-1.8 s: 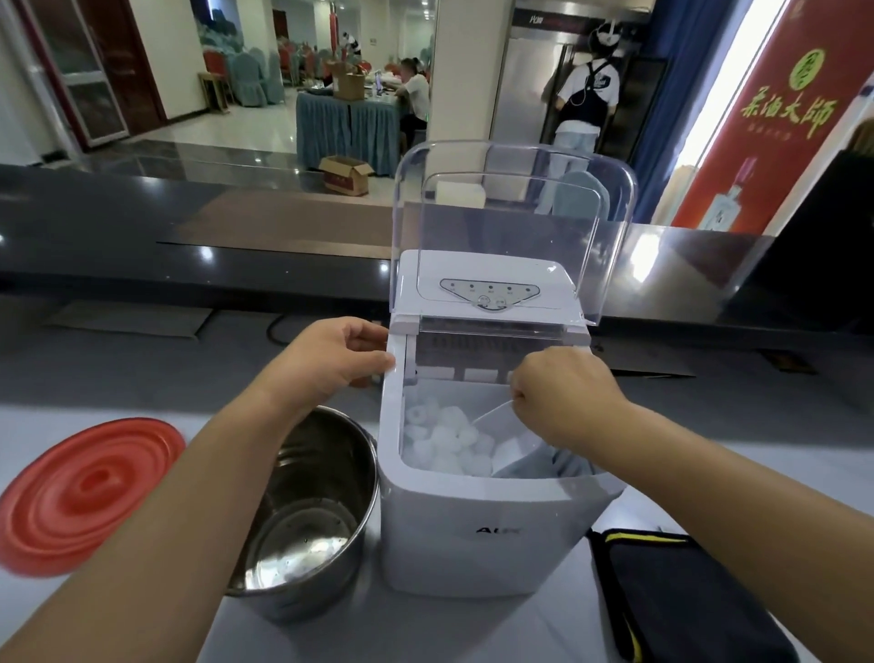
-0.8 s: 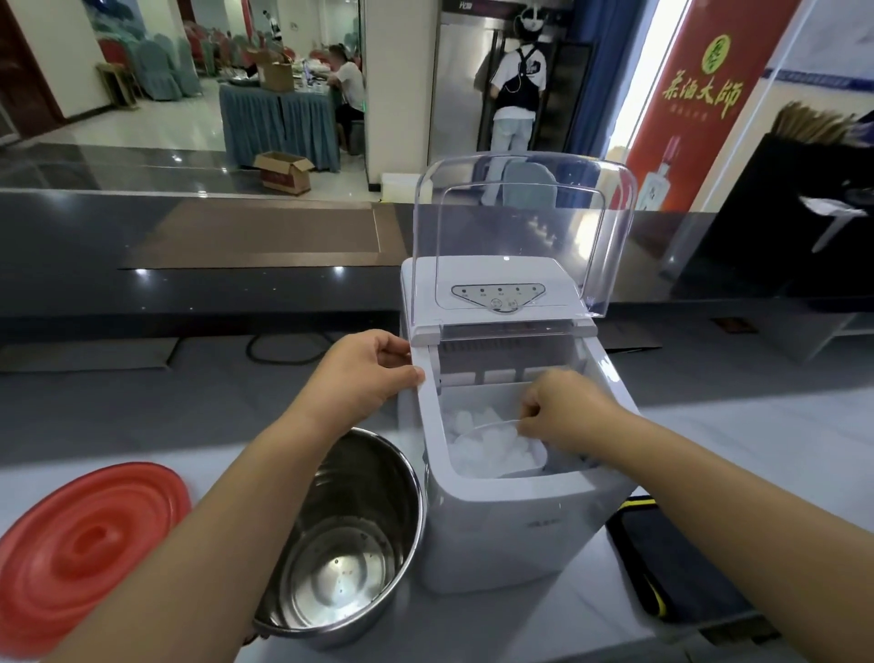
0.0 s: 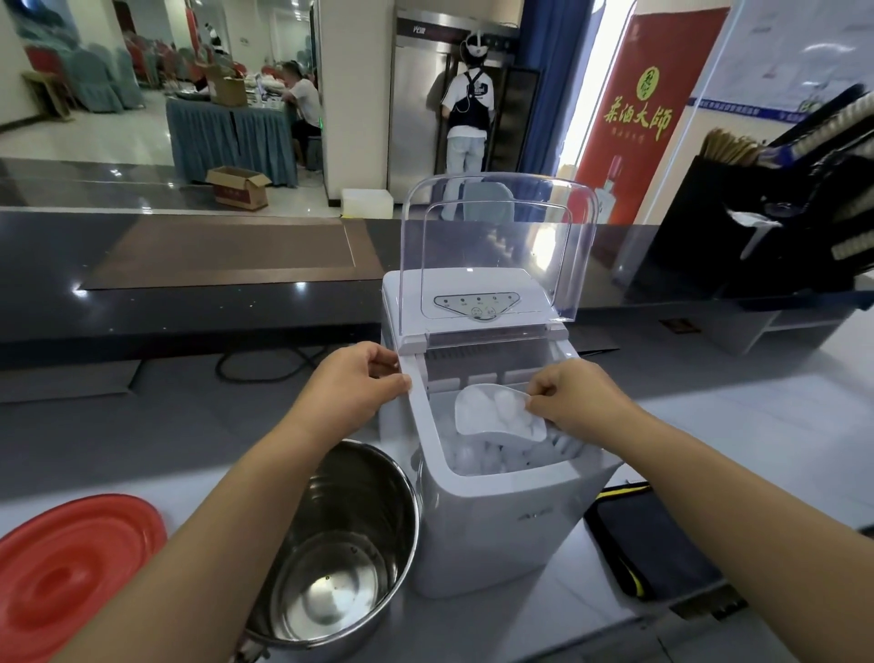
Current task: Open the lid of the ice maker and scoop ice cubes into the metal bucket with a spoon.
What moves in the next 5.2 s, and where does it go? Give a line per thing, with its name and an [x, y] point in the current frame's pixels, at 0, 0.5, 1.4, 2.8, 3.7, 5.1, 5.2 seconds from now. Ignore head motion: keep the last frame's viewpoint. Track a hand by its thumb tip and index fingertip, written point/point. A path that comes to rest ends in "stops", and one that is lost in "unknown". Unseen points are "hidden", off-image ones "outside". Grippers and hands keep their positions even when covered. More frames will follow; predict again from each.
white plastic ice scoop: [497, 413] [453, 409] [282, 534] [384, 410] [522, 405] [491, 438] [492, 435]
left hand: [410, 380]/[404, 364] [328, 390]/[334, 373] [250, 464]/[260, 447] [330, 394]/[334, 387] [416, 366]/[401, 334] stops
right hand: [533, 401]/[533, 415] [498, 398]/[494, 413] [336, 505]/[333, 508] [420, 370]/[416, 378] [585, 369]/[565, 389] [509, 398]/[512, 408] [511, 396]/[508, 404]

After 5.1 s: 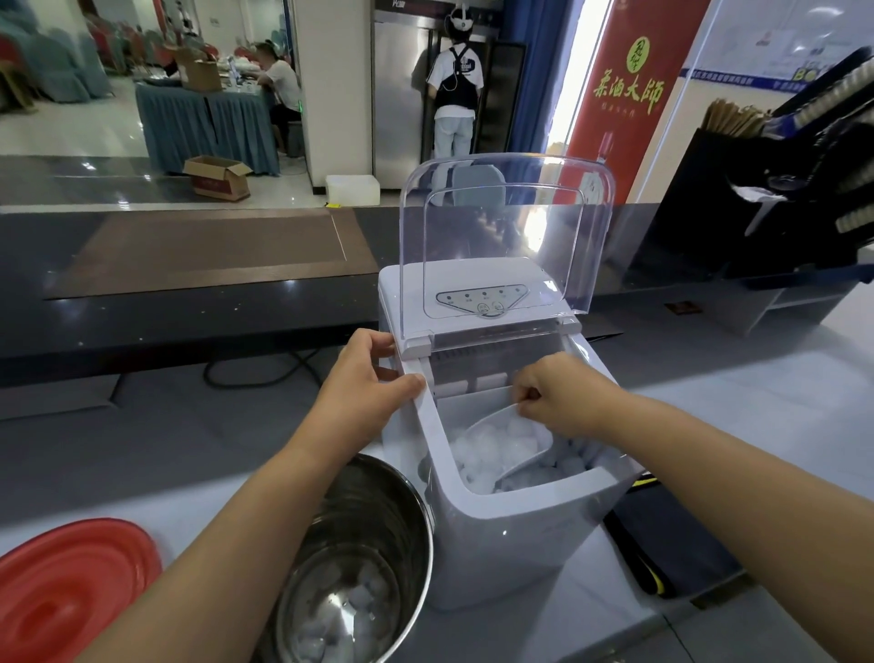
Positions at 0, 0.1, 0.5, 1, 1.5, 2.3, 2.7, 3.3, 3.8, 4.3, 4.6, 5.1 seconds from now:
white plastic ice scoop: [505, 444] [506, 441] [506, 426] [507, 418] [377, 491] [287, 578] [312, 569] [310, 511] [510, 389] [531, 415] [524, 436] [525, 435]
left hand: [423, 374]/[403, 339] [423, 374]/[403, 340] [423, 377]/[405, 342] [400, 396]/[391, 361] [288, 470]/[299, 444] [242, 496]/[267, 476] [246, 494]/[272, 476] [287, 397]/[298, 388] [395, 391]/[401, 384] [417, 376]/[401, 366] [416, 376]/[401, 374] [415, 377]/[405, 381]
right hand: [522, 400]/[527, 412] [524, 398]/[522, 408] [529, 396]/[531, 405] [537, 393]/[543, 406] [429, 475]/[432, 492] [331, 532]/[326, 527] [346, 516]/[333, 517] [337, 432]/[347, 441] [554, 342]/[555, 360] [612, 428]/[576, 413] [586, 437]/[557, 424] [530, 381]/[534, 385]

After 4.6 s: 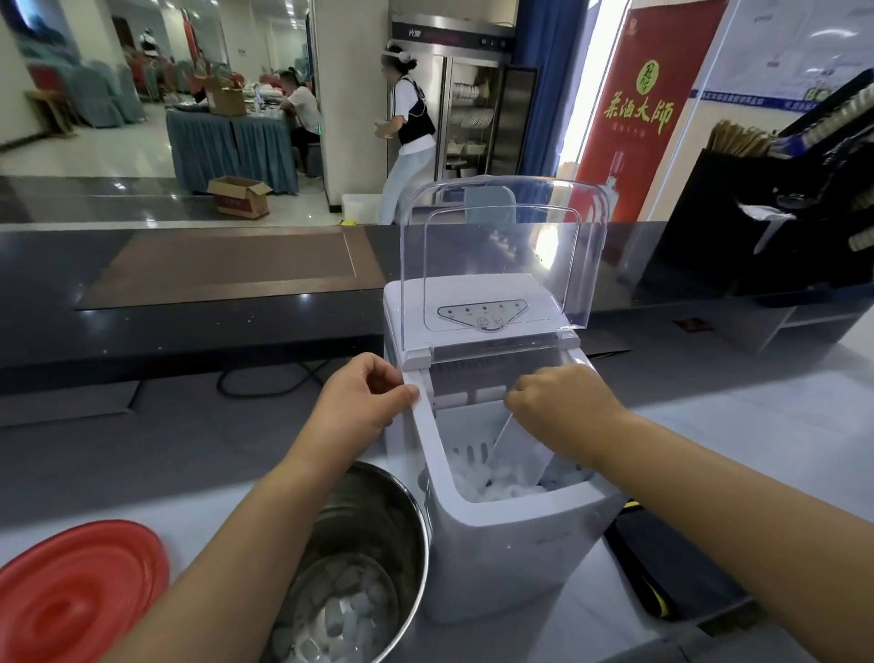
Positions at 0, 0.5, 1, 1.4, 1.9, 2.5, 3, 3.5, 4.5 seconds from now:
white plastic ice scoop: [522, 448] [523, 448] [489, 474] [492, 468] [491, 451] [494, 448] [499, 425] [410, 471] [289, 582]
left hand: [415, 386]/[401, 385] [414, 388]/[404, 392] [413, 389]/[402, 394] [415, 389]/[404, 395] [414, 391]/[403, 396] [414, 389]/[404, 395] [414, 389]/[404, 395] [340, 399]/[338, 404] [253, 424]/[299, 436]
right hand: [583, 450]/[554, 437] [528, 394]/[532, 398] [504, 444]/[541, 454] [515, 443]/[542, 456] [515, 427]/[539, 450] [528, 423]/[550, 447] [536, 410]/[558, 440] [464, 463]/[485, 507] [333, 534]/[341, 528]

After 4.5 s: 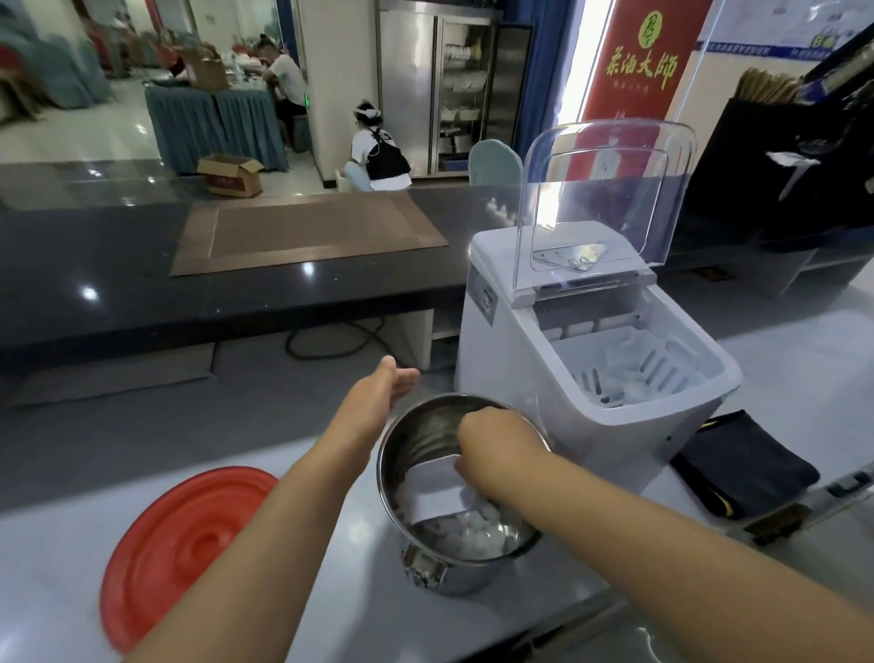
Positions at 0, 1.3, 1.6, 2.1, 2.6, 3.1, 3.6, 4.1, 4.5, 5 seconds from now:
white plastic ice scoop: [437, 489] [645, 336] [653, 348] [647, 367] [609, 384] [597, 389] [590, 378] [592, 363] [606, 345] [578, 358]
left hand: [389, 359]/[420, 372] [544, 327]/[498, 301] [550, 325]/[501, 306] [550, 323]/[507, 306] [540, 325]/[505, 308] [547, 323]/[508, 305] [540, 325]/[505, 308] [532, 327]/[502, 308] [534, 326]/[501, 313] [475, 347]/[469, 341]
right hand: [471, 448]/[471, 446] [664, 293]/[673, 299] [685, 298]/[661, 314] [653, 323]/[650, 325] [624, 349]/[654, 353] [622, 360]/[640, 371] [621, 358]/[635, 367] [623, 348]/[640, 358] [643, 337]/[660, 348] [623, 349]/[646, 364]

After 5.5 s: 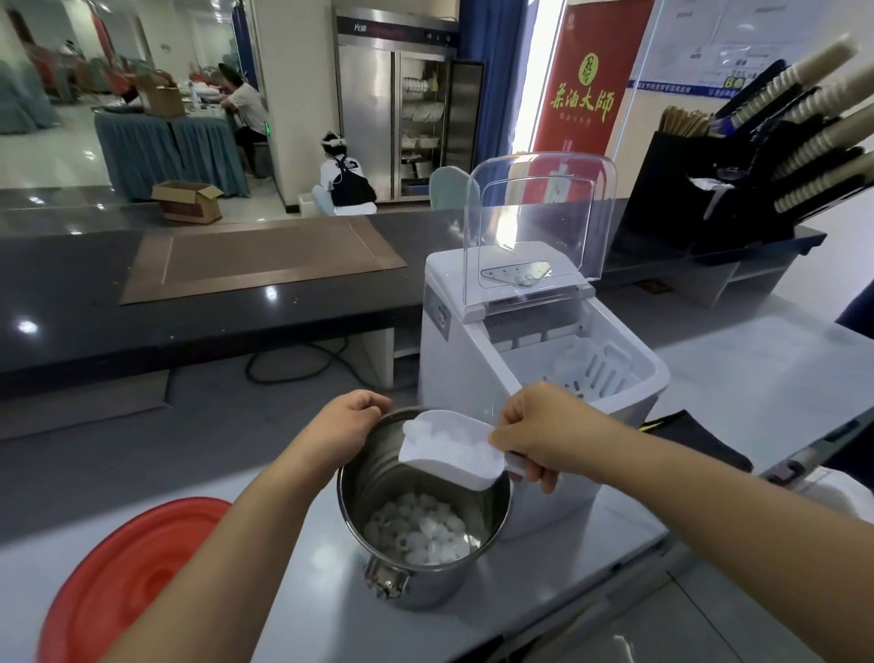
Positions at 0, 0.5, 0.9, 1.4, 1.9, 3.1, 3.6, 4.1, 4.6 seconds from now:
white plastic ice scoop: [453, 448] [394, 488] [418, 486] [432, 454] [527, 340] [560, 391] [540, 405] [546, 394] [546, 374]
left hand: [374, 413]/[396, 409] [353, 425]/[383, 415] [348, 431]/[376, 413] [378, 392]/[396, 384] [443, 362]/[446, 353] [484, 329]/[461, 306] stops
right hand: [510, 442]/[517, 464] [448, 465]/[447, 488] [452, 452]/[446, 454] [457, 420]/[480, 430] [557, 313]/[571, 330] [568, 348]/[573, 351] [557, 381]/[570, 395] [566, 371]/[582, 377] [571, 357]/[591, 365]

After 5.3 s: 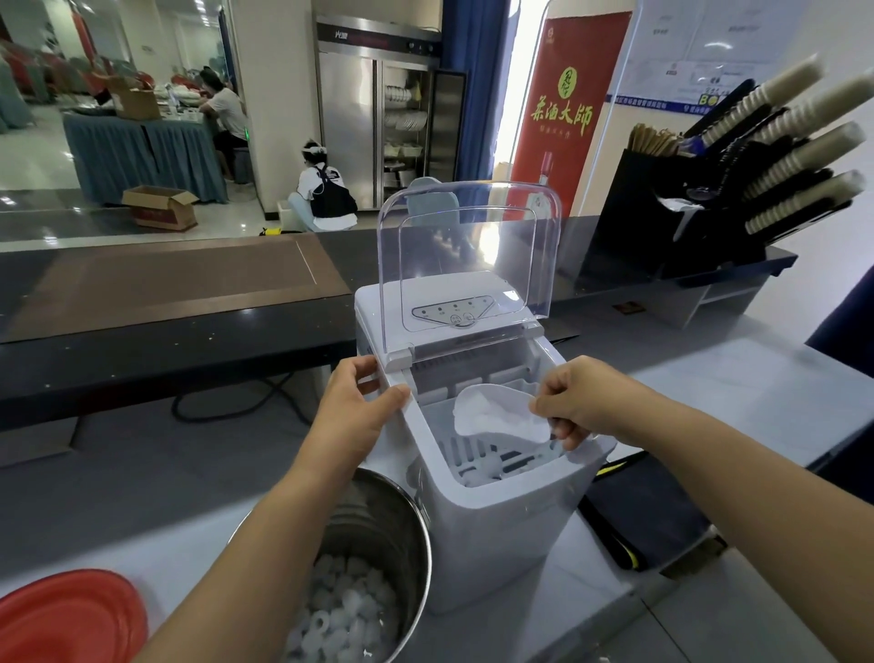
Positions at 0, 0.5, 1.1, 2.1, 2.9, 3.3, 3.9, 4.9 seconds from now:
white plastic ice scoop: [501, 416] [442, 425] [325, 513] [313, 572] [452, 414] [530, 407] [542, 432] [478, 470]
left hand: [408, 386]/[382, 357] [353, 380]/[356, 370] [278, 470]/[288, 461] [270, 481]/[275, 467] [358, 399]/[354, 391] [416, 381]/[377, 347] stops
right hand: [535, 406]/[550, 422] [480, 409]/[503, 428] [384, 501]/[394, 529] [361, 526]/[359, 532] [484, 387]/[503, 406] [538, 355]/[545, 360] [541, 378]/[531, 390] [491, 448]/[507, 451]

